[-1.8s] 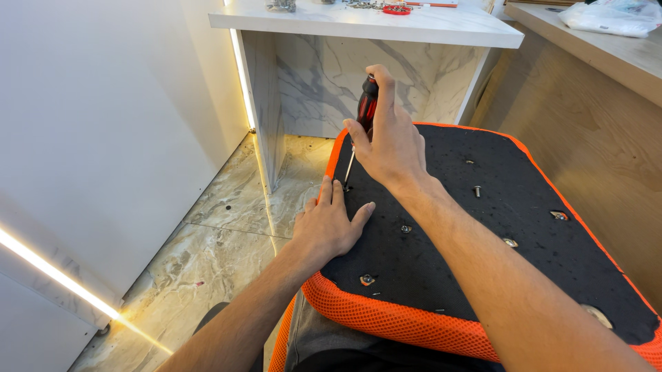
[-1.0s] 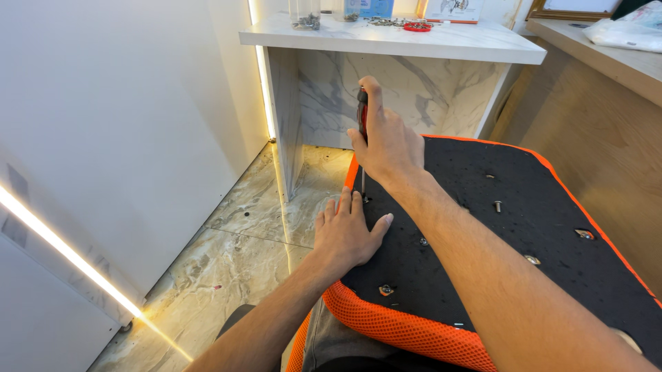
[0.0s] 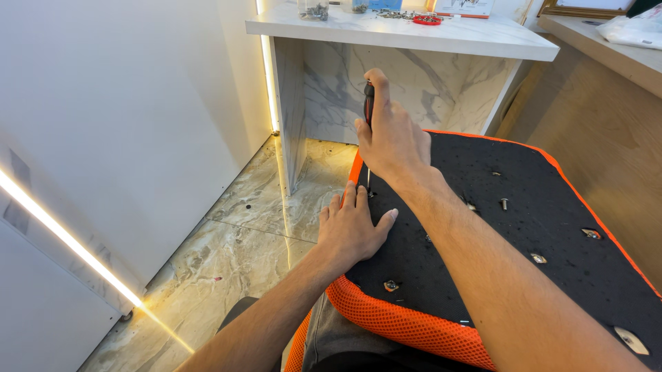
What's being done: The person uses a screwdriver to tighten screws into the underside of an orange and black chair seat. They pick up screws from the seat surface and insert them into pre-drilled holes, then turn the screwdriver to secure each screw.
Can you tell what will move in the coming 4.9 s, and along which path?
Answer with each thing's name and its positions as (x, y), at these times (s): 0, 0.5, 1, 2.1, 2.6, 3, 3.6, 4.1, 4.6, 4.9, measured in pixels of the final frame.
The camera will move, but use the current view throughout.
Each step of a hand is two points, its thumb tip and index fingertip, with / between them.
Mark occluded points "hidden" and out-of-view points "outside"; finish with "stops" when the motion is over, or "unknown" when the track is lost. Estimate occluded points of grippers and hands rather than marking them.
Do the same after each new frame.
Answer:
red and black screwdriver: (368, 122) (396, 123) (386, 124) (374, 124) (402, 125) (409, 127) (399, 122) (394, 125) (411, 141) (410, 137)
right hand: (361, 125)/(372, 73) (386, 126)/(406, 71) (378, 133)/(397, 76) (368, 133)/(378, 77) (390, 130)/(416, 81) (396, 131)/(426, 86) (392, 124)/(413, 82) (383, 123)/(405, 76) (403, 136)/(436, 94) (399, 139)/(434, 84)

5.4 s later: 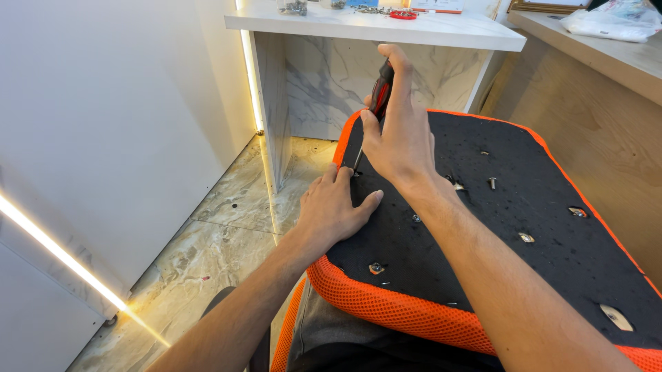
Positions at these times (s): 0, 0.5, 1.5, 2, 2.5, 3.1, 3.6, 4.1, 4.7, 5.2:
red and black screwdriver: (375, 106) (381, 106) (381, 115) (389, 113) (417, 131) (416, 130) (380, 122) (382, 120) (393, 115) (386, 114)
right hand: (362, 111)/(386, 49) (375, 111)/(393, 49) (372, 127)/(389, 65) (374, 126)/(403, 65) (403, 123)/(451, 83) (407, 133)/(448, 84) (369, 130)/(393, 75) (373, 125)/(398, 74) (383, 116)/(407, 70) (377, 111)/(396, 70)

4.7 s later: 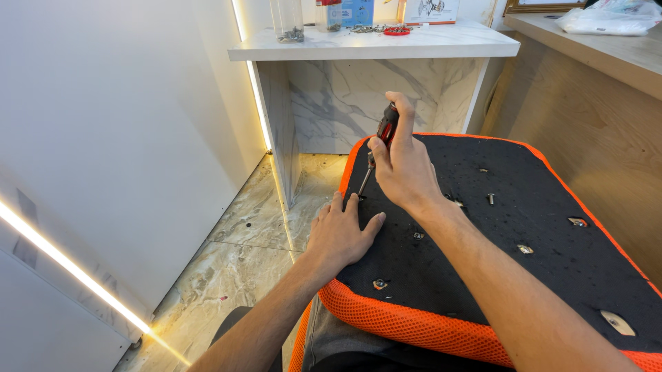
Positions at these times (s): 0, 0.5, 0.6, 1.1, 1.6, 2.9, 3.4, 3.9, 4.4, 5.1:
red and black screwdriver: (382, 138) (376, 138) (374, 134) (373, 134) (371, 134) (358, 133) (395, 137) (507, 190) (521, 191) (577, 223)
orange and black chair seat: (478, 241) (479, 239) (478, 240) (478, 240) (480, 239) (476, 240) (478, 240) (465, 236) (464, 236) (460, 237)
left hand: (381, 217)/(350, 194) (381, 217)/(352, 196) (381, 217)/(352, 199) (380, 217)/(348, 200) (380, 216)/(350, 196) (380, 217)/(350, 205) (380, 216)/(350, 201) (379, 213)/(356, 189) (379, 207)/(353, 183) (366, 200)/(347, 181)
right hand: (373, 140)/(391, 97) (367, 136)/(381, 98) (365, 133)/(374, 89) (367, 131)/(372, 87) (366, 137)/(373, 91) (351, 137)/(364, 87) (389, 130)/(412, 103) (485, 174)/(510, 164) (506, 175)/(512, 178) (561, 209)/(553, 214)

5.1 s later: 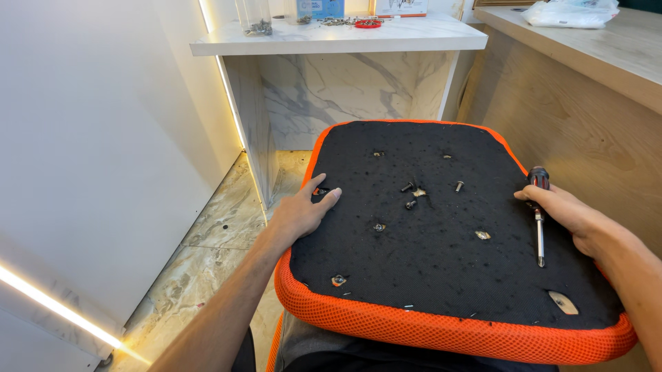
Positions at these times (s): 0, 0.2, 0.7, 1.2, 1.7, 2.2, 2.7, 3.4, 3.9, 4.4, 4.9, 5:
red and black screwdriver: (539, 207) (540, 211) (535, 220) (536, 200) (552, 206) (555, 204) (553, 204) (530, 222) (513, 226) (515, 219) (539, 215) (537, 216)
orange and black chair seat: (429, 225) (428, 225) (419, 235) (422, 232) (421, 236) (421, 236) (421, 236) (421, 235) (415, 233) (419, 233) stops
black screw: (407, 187) (407, 187) (407, 187) (411, 190) (416, 194) (420, 197) (463, 191) (413, 229) (368, 225) (394, 240) (530, 283) (535, 286)
left hand: (338, 192)/(320, 175) (336, 193)/(318, 175) (326, 204)/(306, 187) (432, 225)/(405, 189) (418, 214)/(420, 211) (415, 212)/(421, 203) (458, 213)/(459, 205) (405, 252)/(391, 244) (361, 235)/(347, 233) (388, 242)/(378, 233) (524, 293)/(518, 275) (524, 294)/(515, 274)
right hand: (524, 194)/(517, 200) (521, 199)/(521, 204) (513, 206)/(523, 217) (535, 166)/(524, 183) (575, 174)/(551, 188) (581, 171)/(554, 186) (578, 167)/(552, 184) (539, 193)/(523, 212) (524, 197)/(514, 214) (534, 192)/(516, 208) (564, 192)/(542, 206) (560, 192)/(538, 206)

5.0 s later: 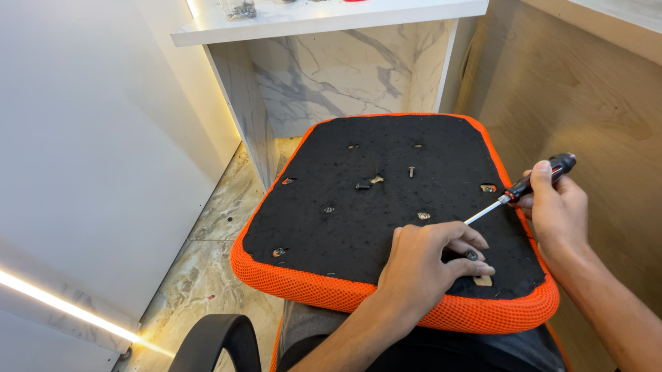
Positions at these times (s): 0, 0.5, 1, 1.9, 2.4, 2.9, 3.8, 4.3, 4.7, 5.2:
red and black screwdriver: (520, 189) (514, 185) (517, 180) (525, 175) (523, 177) (524, 176) (524, 175) (525, 176) (536, 177) (569, 172)
black screw: (471, 255) (470, 256) (488, 263) (488, 269) (487, 264) (494, 266) (483, 261) stops
left hand: (488, 267)/(480, 248) (489, 273)/(468, 252) (498, 278)/(485, 261) (499, 286)/(484, 268) (500, 279)/(481, 262) (501, 280)/(490, 265) (488, 272)/(487, 256) (477, 277)/(479, 262) (479, 277)/(476, 263) (483, 279)/(480, 265)
right hand: (542, 163)/(522, 179) (536, 160)/(520, 170) (540, 155)/(526, 164) (546, 154)/(542, 158) (549, 154)/(542, 158) (550, 154)/(542, 155) (548, 154)/(538, 157) (549, 154)/(539, 159) (561, 158)/(556, 156) (608, 148)/(582, 136)

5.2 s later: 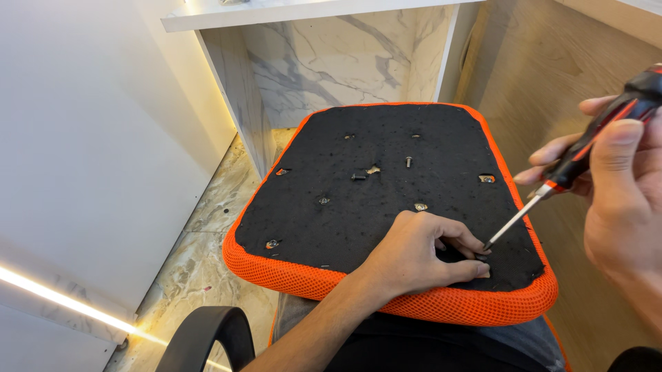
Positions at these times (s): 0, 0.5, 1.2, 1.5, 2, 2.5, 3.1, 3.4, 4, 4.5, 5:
red and black screwdriver: (576, 160) (545, 164) (526, 161) (511, 161) (503, 168) (513, 168) (548, 155) (547, 150) (530, 160) (532, 163) (520, 171)
black screw: (481, 257) (478, 255) (478, 252) (477, 255) (475, 262) (484, 254) (492, 250) (483, 240) (483, 244) (479, 252) (481, 253)
left hand: (483, 271)/(480, 257) (481, 269)/(475, 255) (486, 266)/(475, 256) (485, 268)/(475, 258) (497, 296)/(474, 259) (505, 320)/(483, 251) (495, 260)/(491, 247) (491, 247)/(490, 242) (489, 257)/(488, 243) (484, 267)/(485, 252) (486, 266)/(487, 253)
right hand: (619, 134)/(590, 122) (540, 141)/(577, 105) (517, 154)/(578, 76) (499, 163)/(532, 80) (484, 180)/(512, 84) (484, 174)/(528, 76) (547, 149)/(588, 71) (537, 148)/(595, 62) (505, 159)/(564, 68) (503, 164)/(573, 71) (493, 175)/(540, 82)

